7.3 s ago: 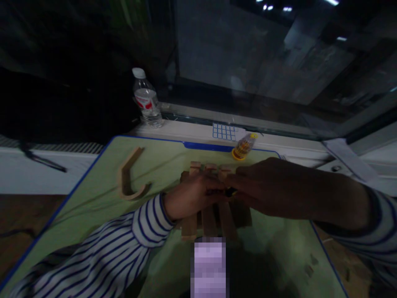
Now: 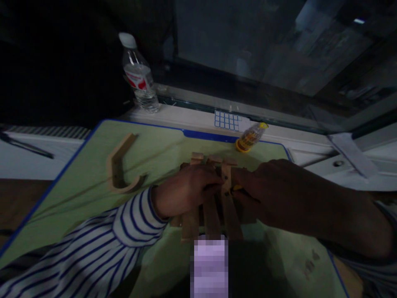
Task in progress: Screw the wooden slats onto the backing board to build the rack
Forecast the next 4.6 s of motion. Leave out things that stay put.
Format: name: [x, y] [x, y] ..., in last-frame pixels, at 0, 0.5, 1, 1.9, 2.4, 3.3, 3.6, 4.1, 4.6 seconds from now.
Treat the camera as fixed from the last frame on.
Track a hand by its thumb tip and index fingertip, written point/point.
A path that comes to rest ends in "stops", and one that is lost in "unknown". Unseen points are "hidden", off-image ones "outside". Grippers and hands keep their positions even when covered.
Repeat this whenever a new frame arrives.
yellow and black screwdriver: [237, 188] [237, 187] [238, 188] [278, 206] [271, 202] [274, 205] stops
backing board with three wooden hooks: [215, 199] [214, 200] [214, 197] [215, 197] [215, 197] [217, 193] [216, 194] [218, 196] [223, 198]
left hand: [224, 188]/[221, 196] [222, 188]/[221, 197] [218, 186]/[228, 187] [204, 169]/[205, 167] [179, 170]/[176, 160] [176, 215]/[179, 195] [178, 215]/[181, 197] [174, 204]/[178, 189] [184, 203]/[183, 184]
right hand: [242, 194]/[236, 192] [241, 195]/[238, 193] [240, 190]/[240, 186] [280, 215]/[281, 206] [271, 219]/[274, 207] [244, 222]/[247, 199] [243, 218]/[247, 197] [242, 221]/[245, 198] [252, 201]/[254, 185]

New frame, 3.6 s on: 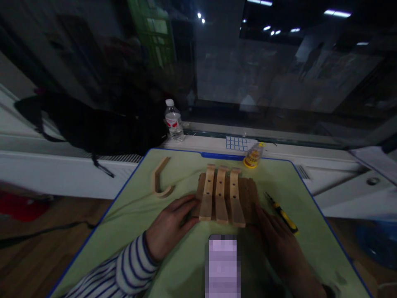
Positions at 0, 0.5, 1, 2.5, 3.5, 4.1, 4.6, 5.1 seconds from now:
backing board with three wooden hooks: [226, 199] [227, 197] [229, 194] [226, 185] stops
curved wooden hook slat: [156, 178] [156, 178] [156, 178] [160, 174] [195, 206] [208, 216] [204, 212] [229, 215]
left hand: [198, 218]/[200, 204] [195, 209]/[198, 198] [202, 207]/[202, 193] [172, 193]/[170, 186] [160, 185]/[185, 190] [218, 209]/[228, 214] [217, 217]/[224, 208] [206, 223]/[207, 208]
right hand: [256, 231]/[257, 207] [255, 232]/[256, 208] [262, 211]/[263, 196] [254, 214]/[254, 204] [230, 241]/[227, 220] [214, 243]/[210, 223] [236, 215]/[234, 202] [259, 221]/[258, 207]

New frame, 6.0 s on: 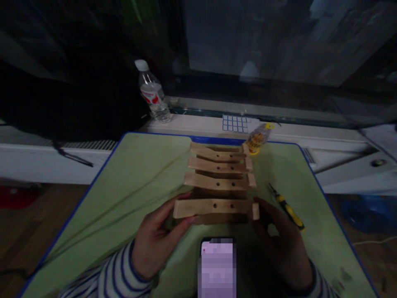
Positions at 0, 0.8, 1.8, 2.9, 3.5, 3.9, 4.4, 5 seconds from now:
curved wooden hook slat: [218, 207] [219, 211] [218, 214] [218, 214] [217, 216] [218, 214] [218, 213] [219, 210]
left hand: [193, 219]/[189, 197] [197, 216]/[199, 205] stops
right hand: [255, 221]/[253, 203] [258, 220]/[256, 200] [254, 223]/[253, 199] [256, 221]/[255, 202] [256, 220]/[255, 202] [256, 221]/[254, 204] [255, 219]/[254, 202] [256, 227]/[267, 203]

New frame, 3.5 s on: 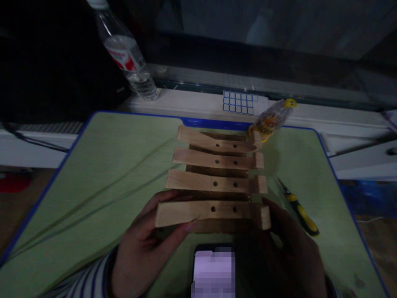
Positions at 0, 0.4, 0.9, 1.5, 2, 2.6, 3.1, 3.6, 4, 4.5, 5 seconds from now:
small dark screw: hidden hidden hidden hidden [154, 238] [163, 223] [168, 215] [199, 255] [217, 269] [217, 269] [217, 275]
right hand: [262, 226]/[261, 203] [262, 226]/[260, 204] [261, 225]/[261, 203] [262, 234]/[277, 205] [307, 264]/[304, 245] outside/[266, 295] [247, 289]/[251, 267] [238, 278]/[235, 251] [225, 271]/[217, 266] [237, 278]/[225, 272] [227, 274]/[220, 269]

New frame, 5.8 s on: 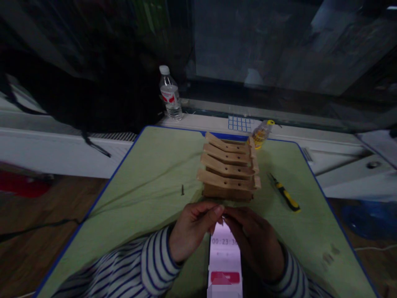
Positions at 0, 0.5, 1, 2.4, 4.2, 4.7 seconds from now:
small dark screw: [223, 218] [244, 202] [269, 189] [248, 185] [241, 190] [240, 191]
left hand: [223, 208]/[222, 226] [197, 184]/[191, 170] [203, 187]/[197, 167] [198, 195]/[200, 173] unknown
right hand: [230, 223]/[222, 213] [249, 213]/[243, 200] [275, 198]/[275, 191] [259, 192]/[254, 186] [250, 200]/[243, 191] [251, 201]/[244, 192]

